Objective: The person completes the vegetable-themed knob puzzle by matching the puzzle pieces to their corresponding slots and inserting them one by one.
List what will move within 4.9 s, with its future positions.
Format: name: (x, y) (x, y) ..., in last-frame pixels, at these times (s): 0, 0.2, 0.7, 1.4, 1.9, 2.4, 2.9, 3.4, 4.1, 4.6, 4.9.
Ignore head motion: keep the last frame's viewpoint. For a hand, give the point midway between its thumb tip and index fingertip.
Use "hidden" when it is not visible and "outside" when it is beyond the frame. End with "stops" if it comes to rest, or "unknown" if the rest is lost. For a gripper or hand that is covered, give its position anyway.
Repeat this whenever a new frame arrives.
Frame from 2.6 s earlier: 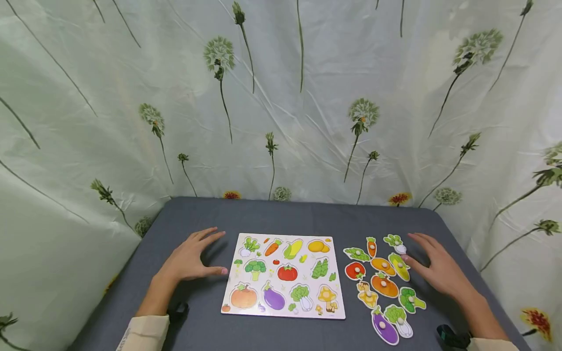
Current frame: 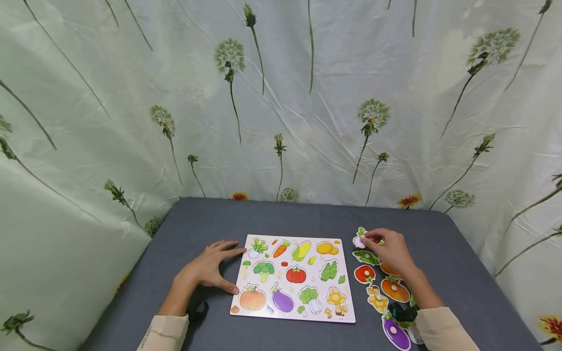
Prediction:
white radish puzzle piece: (360, 239) (349, 238) (324, 238) (291, 242) (273, 246) (260, 247) stops
right hand: (363, 241) (352, 240) (324, 241) (289, 245) (271, 248) (258, 249) (252, 250) (252, 251) (256, 249) (276, 246) (290, 245)

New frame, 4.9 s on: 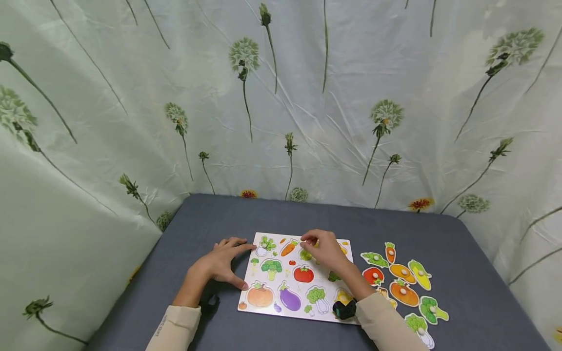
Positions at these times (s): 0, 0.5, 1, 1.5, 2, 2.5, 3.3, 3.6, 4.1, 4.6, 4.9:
carrot puzzle piece: (390, 253) (390, 253) (390, 253) (390, 253) (390, 253) (391, 253) (391, 251) (389, 249) (382, 244) (370, 242) (359, 240)
right hand: (298, 244) (336, 239) (368, 241) (383, 246) (390, 253) (390, 257) (390, 254) (388, 252) (382, 248) (370, 244) (358, 243)

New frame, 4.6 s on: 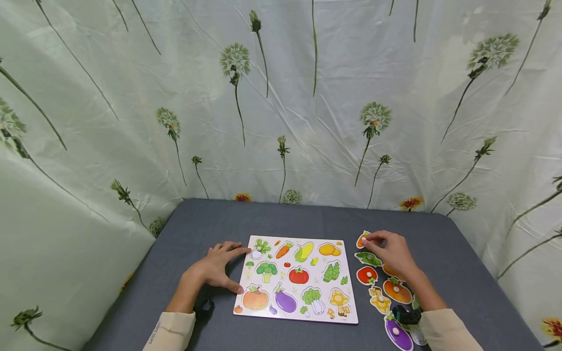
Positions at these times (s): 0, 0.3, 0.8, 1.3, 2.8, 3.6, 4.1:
carrot puzzle piece: (363, 241) (352, 240) (338, 239) (324, 237) (283, 251) stops
right hand: (363, 243) (352, 243) (337, 242) (323, 241) (281, 251) stops

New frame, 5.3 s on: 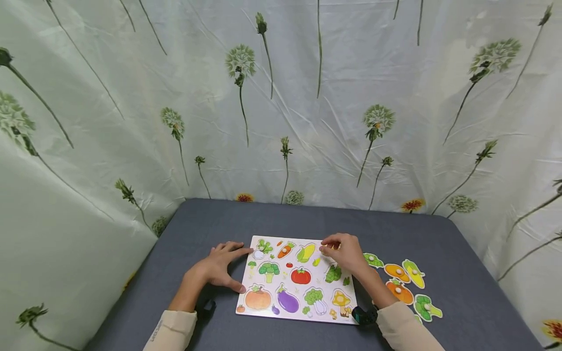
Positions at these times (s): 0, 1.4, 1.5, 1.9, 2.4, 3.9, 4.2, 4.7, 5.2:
corn puzzle piece: (414, 273) (414, 273) (414, 273) (414, 273) (414, 273) (395, 258) (383, 254) (358, 252) (340, 252)
right hand: (319, 249) (390, 258) (395, 260) (406, 264) (411, 270) (398, 259) (385, 253) (359, 251) (339, 249)

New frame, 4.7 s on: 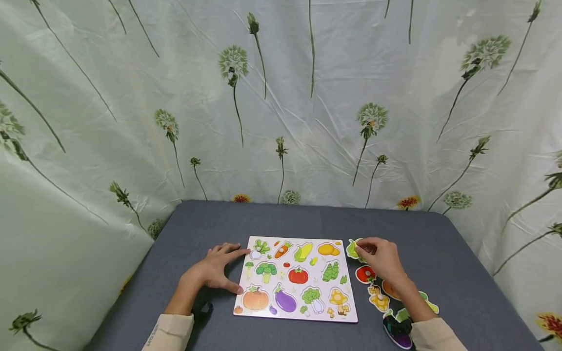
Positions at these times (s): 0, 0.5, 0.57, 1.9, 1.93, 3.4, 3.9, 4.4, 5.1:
corn puzzle piece: (355, 251) (336, 250) (333, 250) (301, 253) stops
right hand: (355, 249) (336, 248) (333, 248) (299, 253) (299, 253) (311, 250) (324, 250) (348, 250) (381, 261)

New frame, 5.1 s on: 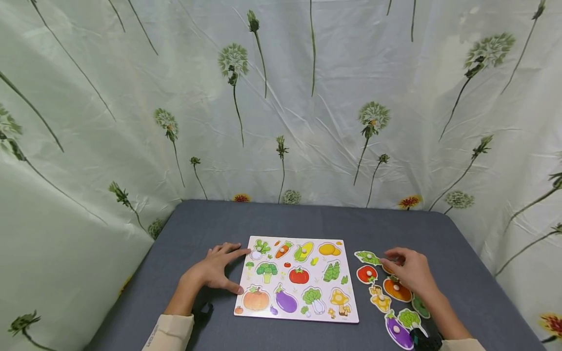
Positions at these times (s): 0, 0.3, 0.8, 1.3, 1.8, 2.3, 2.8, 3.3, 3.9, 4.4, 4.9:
potato puzzle piece: (393, 269) (393, 269) (395, 270) (395, 269) (395, 262) (386, 255) (371, 248) (360, 243) (343, 244) (334, 246) (328, 249)
right hand: (382, 261) (387, 265) (394, 272) (396, 272) (396, 265) (388, 258) (373, 251) (360, 246) (342, 246) (332, 248) (326, 250)

